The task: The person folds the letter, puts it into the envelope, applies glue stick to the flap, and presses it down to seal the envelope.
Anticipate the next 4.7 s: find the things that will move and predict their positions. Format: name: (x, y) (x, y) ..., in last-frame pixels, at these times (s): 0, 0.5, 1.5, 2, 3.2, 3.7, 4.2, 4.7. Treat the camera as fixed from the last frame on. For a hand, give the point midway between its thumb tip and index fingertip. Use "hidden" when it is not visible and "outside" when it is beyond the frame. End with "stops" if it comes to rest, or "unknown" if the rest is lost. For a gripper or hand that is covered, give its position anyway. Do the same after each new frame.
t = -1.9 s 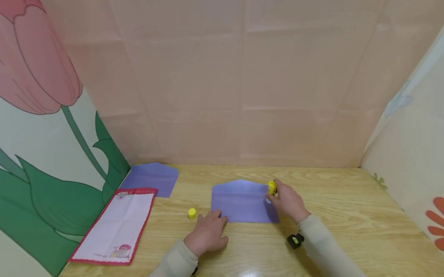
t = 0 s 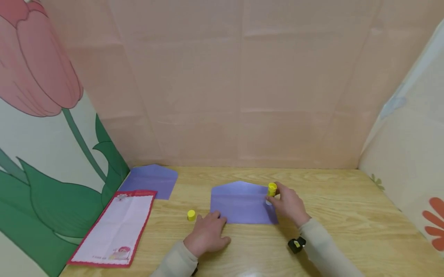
yellow glue stick: (271, 193) (281, 185) (269, 192) (264, 198) (241, 214) (243, 216) stops
yellow glue stick cap: (191, 215) (191, 215) (192, 214) (195, 210) (227, 208) (229, 211) (232, 215) (232, 215)
left hand: (236, 231) (235, 228) (202, 214) (204, 212) (235, 209) (238, 211) (241, 215) (241, 216)
right hand: (276, 194) (286, 187) (280, 199) (271, 200) (246, 217) (248, 219) (247, 222) (246, 223)

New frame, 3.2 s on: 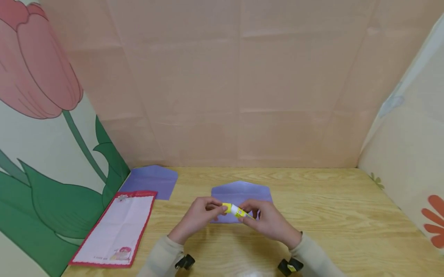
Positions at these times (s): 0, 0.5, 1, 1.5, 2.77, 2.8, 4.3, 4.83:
yellow glue stick: (241, 213) (243, 215) (242, 217) (242, 218) (286, 196) stops
yellow glue stick cap: (227, 208) (229, 211) (232, 214) (232, 214) (288, 186) stops
purple envelope: (242, 200) (242, 200) (242, 200) (242, 200) (242, 200) (242, 200) (239, 208) (237, 208)
left hand: (235, 208) (238, 211) (241, 215) (241, 216) (228, 201) (228, 201) (230, 210) (229, 210)
right hand: (246, 216) (248, 219) (247, 221) (246, 222) (294, 194) (295, 194) (263, 199) (249, 209)

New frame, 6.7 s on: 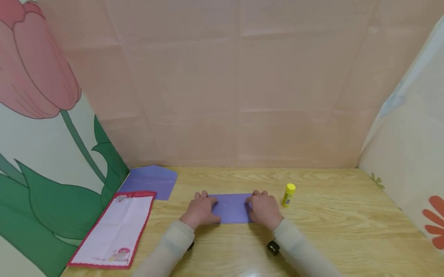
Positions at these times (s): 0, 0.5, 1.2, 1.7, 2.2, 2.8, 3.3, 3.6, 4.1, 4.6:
purple envelope: (237, 209) (236, 208) (236, 209) (238, 208) (237, 204) (236, 191) (236, 186) stops
left hand: (227, 211) (235, 214) (220, 210) (228, 233) (227, 233) (226, 213) (228, 204) (228, 203) (226, 202) (197, 203)
right hand: (257, 207) (253, 210) (272, 210) (271, 222) (271, 224) (266, 210) (265, 201) stops

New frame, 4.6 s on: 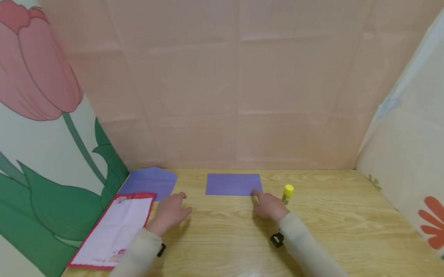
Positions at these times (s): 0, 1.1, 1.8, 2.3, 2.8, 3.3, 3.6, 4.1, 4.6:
red-bordered white letter paper: (117, 229) (122, 228) (122, 227) (140, 225) (159, 223) (197, 220) (218, 220) (229, 214) (228, 234)
left hand: (197, 204) (119, 222) (117, 223) unknown
right hand: (263, 200) (269, 213) (270, 214) (270, 214) (269, 214) (266, 213) (259, 212) (262, 200) (258, 205)

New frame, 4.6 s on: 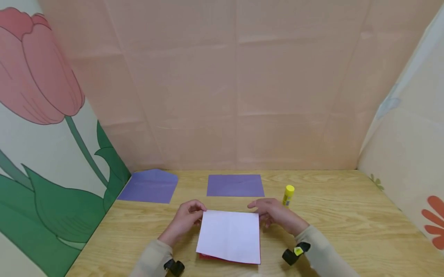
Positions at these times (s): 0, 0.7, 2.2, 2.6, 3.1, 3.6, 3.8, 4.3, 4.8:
red-bordered white letter paper: (230, 235) (234, 233) (238, 226) (237, 230) (237, 228) (236, 228) (234, 234) (228, 225) (222, 222)
left hand: (213, 213) (217, 211) (232, 210) (234, 210) (232, 209) (233, 208) (235, 208) (228, 202) (220, 201)
right hand: (259, 206) (259, 212) (249, 202) (246, 204) (245, 205) (242, 211) (240, 216) (243, 217) (245, 217)

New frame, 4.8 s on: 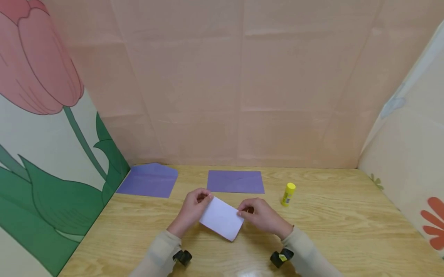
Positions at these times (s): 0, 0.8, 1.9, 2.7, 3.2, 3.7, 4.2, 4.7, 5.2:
purple envelope: (148, 181) (148, 181) (148, 181) (154, 183) (162, 195) (174, 210) (175, 210) (176, 211) (188, 218)
red-bordered white letter paper: (222, 219) (223, 222) (234, 223) (235, 226) (236, 228) (237, 230) (239, 231) (240, 231) (242, 222)
left hand: (221, 197) (222, 200) (183, 195) (180, 202) (192, 215) (198, 229) (175, 217) (177, 218) (189, 223)
right hand: (245, 214) (245, 214) (249, 214) (250, 215) (251, 216) (253, 219) (255, 222) (257, 222) (259, 212)

